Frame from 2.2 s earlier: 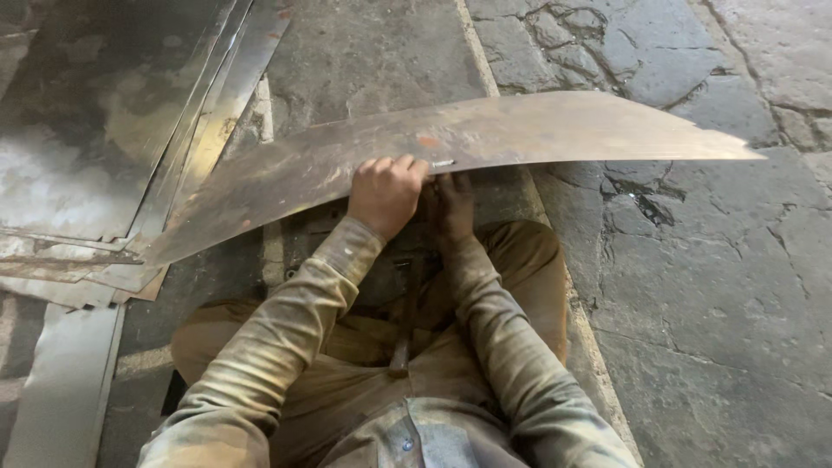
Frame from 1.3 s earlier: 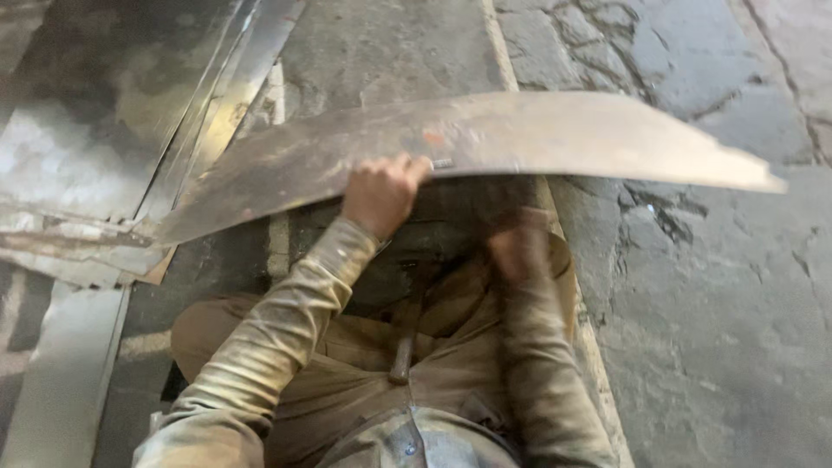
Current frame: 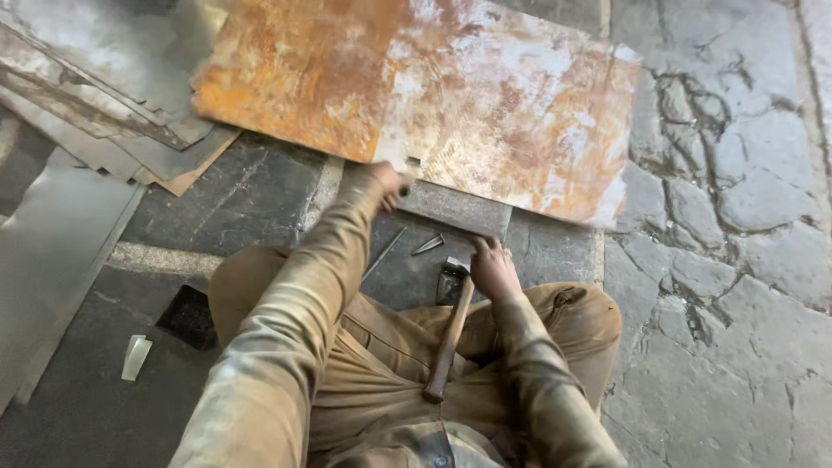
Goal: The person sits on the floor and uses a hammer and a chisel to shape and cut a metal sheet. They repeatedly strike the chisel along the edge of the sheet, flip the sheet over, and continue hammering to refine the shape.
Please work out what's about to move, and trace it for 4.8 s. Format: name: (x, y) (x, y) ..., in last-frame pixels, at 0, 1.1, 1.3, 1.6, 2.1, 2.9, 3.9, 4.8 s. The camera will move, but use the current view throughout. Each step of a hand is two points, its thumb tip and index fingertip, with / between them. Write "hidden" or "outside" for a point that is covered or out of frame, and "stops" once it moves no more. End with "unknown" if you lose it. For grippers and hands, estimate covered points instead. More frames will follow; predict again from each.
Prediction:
metal sheet with rusty side and slot: (422, 91) (449, 122) (452, 126) (459, 127) (464, 132) (462, 129) (418, 108) (505, 67)
ball-peen hammer: (451, 331) (459, 310) (450, 260) (417, 179) (419, 166) (407, 158) (438, 242) (456, 319)
left hand: (410, 174)/(398, 192) (370, 157)/(361, 154) (372, 158)/(357, 152) (376, 157)/(353, 149) (379, 158)/(356, 148) (378, 160)/(359, 151) (390, 149)/(366, 134) unknown
right hand: (481, 252)/(479, 237) (461, 347)/(487, 304) (474, 324)/(493, 279) (437, 227)/(453, 188) (441, 217)/(445, 181) (433, 215)/(434, 178) (448, 282)/(451, 258) (445, 309)/(436, 295)

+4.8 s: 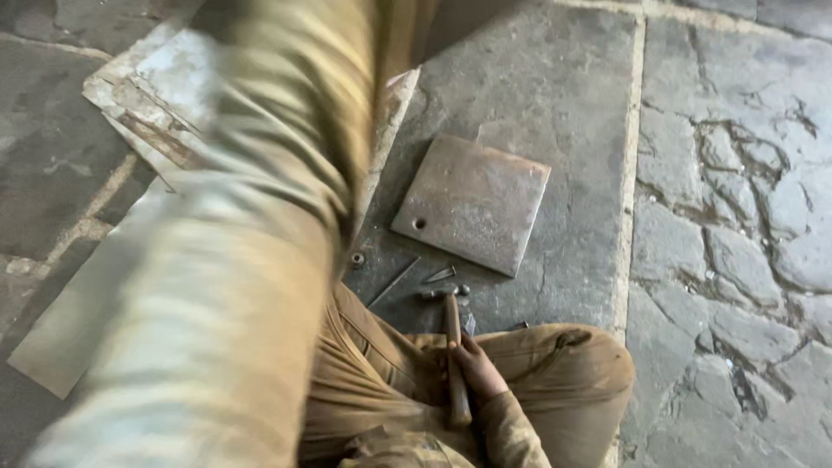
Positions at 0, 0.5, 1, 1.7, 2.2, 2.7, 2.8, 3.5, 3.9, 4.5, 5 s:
metal sheet with rusty side and slot: (524, 118) (584, 87) (436, 155) (430, 153) (441, 134) (602, 179) (620, 189) (725, 214) stops
tarnished gray metal sheet: (375, 29) (375, 29) (375, 29) (375, 29) (375, 29) (375, 29) (375, 29) (260, 75) (268, 114) (275, 62) (366, 126)
ball-peen hammer: (454, 351) (460, 351) (443, 237) (424, 219) (440, 321) (433, 313) (433, 313) (433, 313) (449, 318) (452, 334) (452, 334)
right hand: (451, 343)/(445, 328) (456, 340)/(450, 339) (455, 281)/(472, 246) (436, 260)/(439, 227) (440, 331)/(442, 318) (483, 278)/(487, 277) (506, 288)/(510, 286) (561, 308)/(579, 304) (521, 340)/(539, 331) (463, 171)/(439, 184) (479, 181)/(475, 172)

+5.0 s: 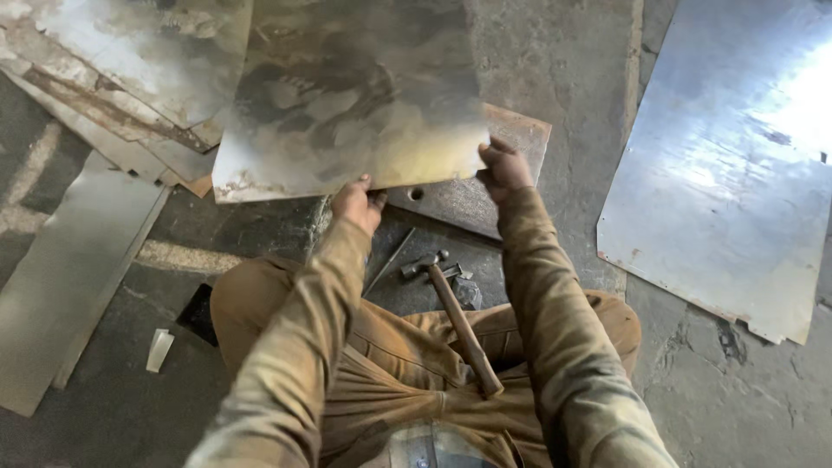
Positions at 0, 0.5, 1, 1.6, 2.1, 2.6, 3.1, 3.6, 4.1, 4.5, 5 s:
tarnished gray metal sheet: (358, 91) (358, 132) (357, 127) (359, 132) (346, 122) (352, 134) stops
ball-peen hammer: (459, 322) (459, 322) (459, 322) (459, 322) (459, 312) (685, 424) (625, 459) outside (634, 466) (636, 435) (474, 327)
long thin metal punch: (391, 259) (391, 259) (391, 259) (391, 259) (391, 259) (368, 255) (345, 251) (343, 275) (338, 270) (371, 282) (377, 124)
left hand: (360, 175)/(361, 173) (368, 160)/(370, 167) (359, 151)/(362, 159) (358, 150)/(354, 156) (341, 166)/(334, 168) (427, 242)/(422, 227) (370, 274)/(367, 274) (361, 288)/(358, 287) (347, 291)/(350, 287) (361, 286)/(364, 284) (372, 143)/(381, 134)
right hand: (481, 148)/(475, 137) (409, 268)/(397, 256) (375, 244)/(374, 224) (416, 205)/(427, 188) (456, 329)/(462, 281) (660, 438)/(688, 417) outside/(631, 463) outside outside/(645, 467) (624, 445)/(627, 439) (464, 332)/(464, 309)

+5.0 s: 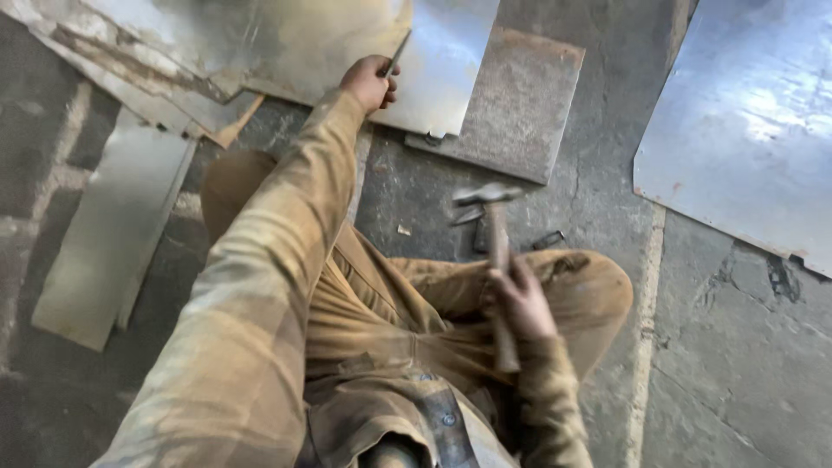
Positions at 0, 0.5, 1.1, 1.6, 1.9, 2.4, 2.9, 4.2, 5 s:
tarnished gray metal sheet: (364, 45) (364, 45) (361, 61) (328, 41) (328, 41) (328, 41) (328, 41) (375, 64) (288, 31)
ball-peen hammer: (499, 266) (474, 297) (460, 305) (460, 305) (460, 299) (497, 252) (593, 35) (475, 294) (477, 278)
long thin metal punch: (394, 58) (415, 85) (380, 151) (404, 76) (415, 93) (441, 99) (454, 97) (386, 161) (419, 90)
small round metal nut: (433, 139) (433, 139) (439, 140) (436, 139) (436, 139) (436, 139) hidden (488, 146) hidden
left hand: (390, 82)/(398, 72) (415, 60)/(415, 61) (389, 121)/(391, 119) (412, 71)/(408, 64) (421, 74)/(413, 73) (466, 91)/(462, 87) (474, 108)/(473, 100) (393, 131)/(387, 129) (426, 77)/(419, 73)
right hand: (488, 270)/(489, 249) (470, 284)/(466, 274) (463, 134)/(469, 135) (481, 162)/(489, 159) (453, 300)/(474, 270) (478, 267)/(503, 232) (519, 139)/(565, 49) (495, 138)/(495, 139) (462, 274)/(463, 236)

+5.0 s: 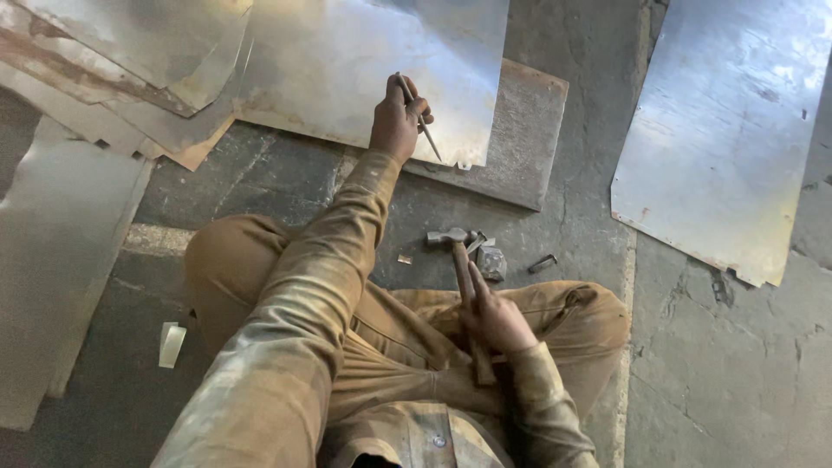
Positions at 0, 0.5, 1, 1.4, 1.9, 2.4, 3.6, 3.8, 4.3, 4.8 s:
tarnished gray metal sheet: (370, 65) (370, 65) (370, 65) (370, 65) (442, 97) (442, 111) (432, 103) (432, 103) (445, 114) (505, 91)
ball-peen hammer: (469, 302) (477, 286) (522, 181) (475, 306) (463, 301) (465, 301) (589, 195) (643, 149) (472, 304) (469, 302)
long thin metal punch: (419, 117) (440, 130) (462, 131) (348, 102) (394, 179) (402, 195) (467, 121) (469, 125) (310, 87) (401, 124)
left hand: (421, 102)/(415, 97) (457, 117)/(453, 115) (467, 138)/(467, 134) (345, 91)/(353, 92) (403, 132)/(404, 133) (417, 160)/(417, 164) (475, 130)/(472, 127) (473, 136)/(466, 130) (313, 75)/(303, 74) (411, 135)/(399, 132)
right hand: (459, 301)/(460, 263) (472, 288)/(476, 262) (523, 226)/(543, 163) (467, 299)/(465, 273) (459, 294)/(455, 271) (459, 296)/(455, 273) (688, 237)/outside (586, 197)/(662, 127) (469, 306)/(476, 273) (464, 302)/(462, 273)

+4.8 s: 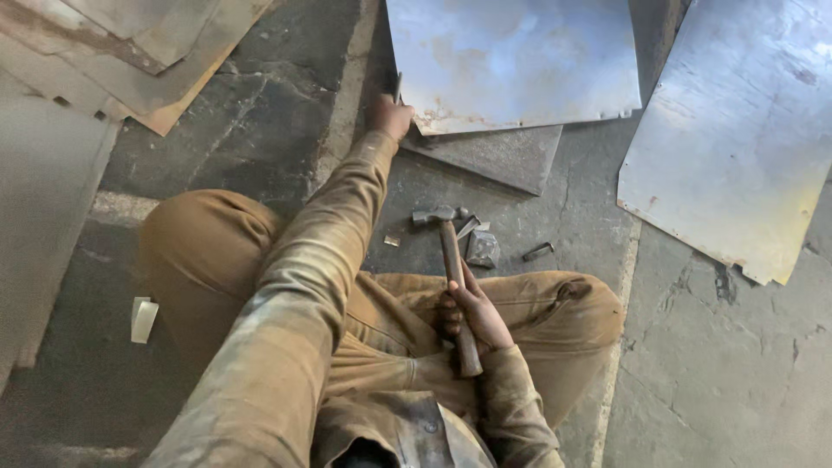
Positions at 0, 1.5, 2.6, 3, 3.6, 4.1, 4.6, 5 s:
tarnished gray metal sheet: (514, 58) (513, 61) (513, 61) (507, 29) (524, 26) outside (371, 43) (357, 21)
long thin metal punch: (398, 91) (414, 86) (476, 117) (359, 45) (421, 53) (364, 127) (370, 102) (406, 85)
small round metal nut: (428, 141) (428, 141) hidden hidden hidden hidden (471, 162) hidden
left hand: (407, 104)/(395, 100) (417, 60)/(412, 63) (483, 125)/(482, 113) (371, 35)/(367, 59) (447, 63)/(433, 78) (381, 76)/(374, 95) (387, 89)/(374, 101) (407, 65)/(399, 61)
right hand: (453, 288)/(454, 257) (468, 297)/(487, 260) (470, 277)/(466, 259) (479, 113)/(470, 128) (525, 185)/(512, 185) (503, 111)/(496, 122) (476, 144)/(473, 146) (463, 224)/(474, 217)

